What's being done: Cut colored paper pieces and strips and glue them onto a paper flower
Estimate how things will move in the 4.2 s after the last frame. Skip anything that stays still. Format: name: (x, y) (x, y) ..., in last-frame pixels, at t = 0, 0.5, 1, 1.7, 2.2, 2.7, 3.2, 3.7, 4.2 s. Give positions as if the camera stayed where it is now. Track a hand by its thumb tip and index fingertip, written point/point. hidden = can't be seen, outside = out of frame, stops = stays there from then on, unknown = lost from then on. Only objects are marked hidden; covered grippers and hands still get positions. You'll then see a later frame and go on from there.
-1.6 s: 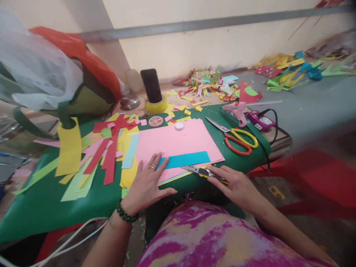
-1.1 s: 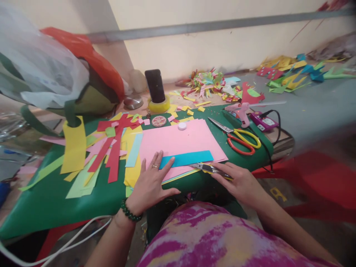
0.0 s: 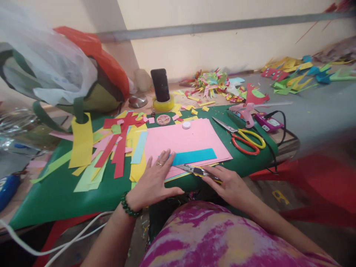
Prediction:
yellow and black utility knife: (198, 171) (194, 173) (187, 173) (184, 178) (218, 138) (222, 140) stops
blue paper strip: (189, 157) (189, 158) (188, 159) (187, 159) (183, 156) (182, 156) (183, 141) (187, 157) (189, 161)
left hand: (183, 192)/(175, 154) (176, 193)/(169, 155) (172, 190)/(166, 154) (167, 188)/(163, 156) (165, 163)/(161, 152) (162, 160)/(162, 159) (172, 148)/(169, 140) (172, 161)/(178, 156) (175, 168)/(177, 167)
right hand: (205, 176)/(199, 168) (200, 177)/(194, 169) (193, 178)/(187, 169) (193, 184)/(188, 177) (223, 142)/(222, 138) (200, 147)/(200, 147) (202, 134)/(200, 135) (206, 152)/(201, 156) (206, 157)/(202, 161)

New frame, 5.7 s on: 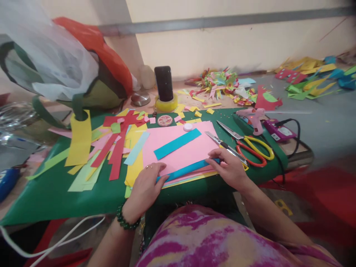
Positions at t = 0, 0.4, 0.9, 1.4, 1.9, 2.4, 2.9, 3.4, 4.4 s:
blue paper strip: (188, 170) (189, 172) (199, 179) (199, 175) (192, 171) (190, 170) (182, 163) (180, 164) (179, 165)
left hand: (166, 174)/(165, 172) (176, 182)/(169, 165) (192, 183)/(190, 194) (187, 183)/(189, 188) (171, 180)/(167, 177) (164, 179)/(157, 174) (156, 170)/(156, 174) (157, 168)/(166, 160) (182, 199)/(178, 167)
right hand: (207, 157)/(208, 157) (210, 161)/(212, 155) (201, 173)/(203, 164) (207, 163)/(213, 157) (221, 154)/(227, 151) (218, 153)/(225, 149) (208, 151)/(212, 147) (200, 153)/(199, 149) (191, 169)/(184, 165)

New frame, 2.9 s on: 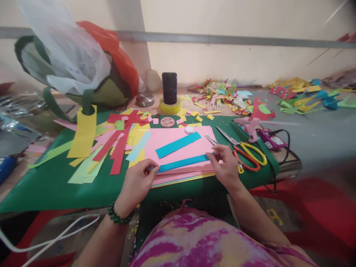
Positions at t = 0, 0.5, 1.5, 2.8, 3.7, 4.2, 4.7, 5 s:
yellow and black utility knife: (218, 147) (218, 147) (218, 147) (231, 151) (243, 167) (243, 168) (243, 172) (239, 173)
blue paper strip: (184, 162) (180, 164) (179, 164) (174, 165) (175, 163) (174, 164) (172, 162) (176, 162)
left hand: (159, 166)/(157, 171) (158, 167)/(167, 160) (180, 198)/(178, 166) (205, 180)/(201, 159) (195, 164)/(202, 162) (193, 165)/(200, 163) (198, 169)/(203, 159) (209, 185)/(207, 161)
right hand: (208, 153)/(211, 149) (200, 155)/(199, 152) (191, 169)/(184, 165) (228, 159)/(230, 153) (247, 180)/(240, 171) (251, 180)/(241, 171) (248, 183)/(239, 174) (242, 182)/(234, 175)

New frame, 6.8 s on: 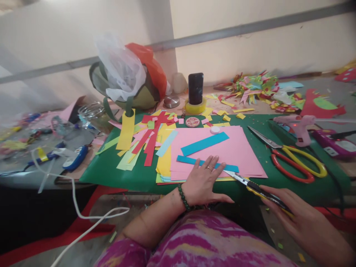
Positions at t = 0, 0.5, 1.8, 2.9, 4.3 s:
yellow and black utility knife: (257, 189) (247, 185) (236, 181) (224, 181) (204, 180)
blue paper strip: (202, 163) (200, 162) (211, 164) (211, 165) (209, 166)
right hand: (265, 203)/(257, 189) (258, 194)/(249, 186) (246, 190)/(239, 182) (233, 188)/(227, 183) (213, 190)/(207, 184)

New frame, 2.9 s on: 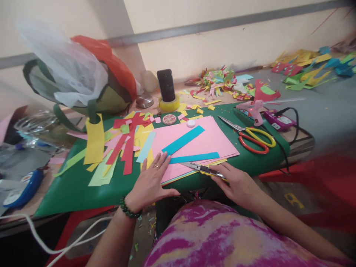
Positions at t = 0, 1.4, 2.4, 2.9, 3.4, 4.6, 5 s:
yellow and black utility knife: (206, 170) (188, 173) (219, 140) (223, 139) (227, 142) stops
blue paper strip: (192, 158) (191, 160) (184, 149) (171, 155) (155, 103) (161, 139) (161, 139)
blue paper strip: (183, 141) (183, 141) (183, 141) (183, 141) (176, 143) (187, 157) (186, 157)
left hand: (180, 192)/(172, 156) (172, 192)/(166, 158) (172, 161)/(172, 157) (173, 156)/(172, 142) (164, 124)/(156, 98) (173, 158)/(172, 162) (173, 159)/(171, 162)
right hand: (214, 174)/(208, 171) (198, 181)/(192, 176) (225, 146)/(224, 141) (222, 150)/(217, 146) (186, 141)/(181, 141) (199, 154)/(203, 155) (200, 154)/(203, 153)

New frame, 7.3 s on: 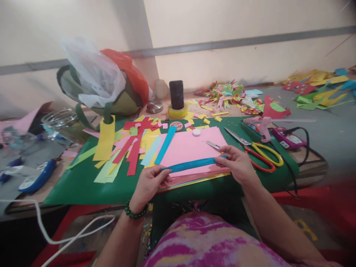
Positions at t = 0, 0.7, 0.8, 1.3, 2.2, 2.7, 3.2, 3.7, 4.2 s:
yellow and black utility knife: (218, 148) (218, 148) (218, 148) (218, 148) (218, 148) (218, 148) (226, 150) (243, 157) (248, 173)
left hand: (174, 170)/(171, 177) (169, 169)/(167, 180) (168, 170)/(166, 181) (165, 168)/(162, 177) (175, 179)/(181, 169) (186, 199)/(182, 170) (181, 179)/(169, 170) (194, 165)/(196, 160) (192, 165)/(196, 163)
right hand: (214, 157)/(219, 152) (212, 156)/(217, 152) (211, 156)/(217, 152) (208, 154)/(214, 150) (204, 157)/(198, 150) (211, 165)/(207, 165) (225, 157)/(220, 156) (244, 165)/(241, 159) (251, 181)/(245, 174)

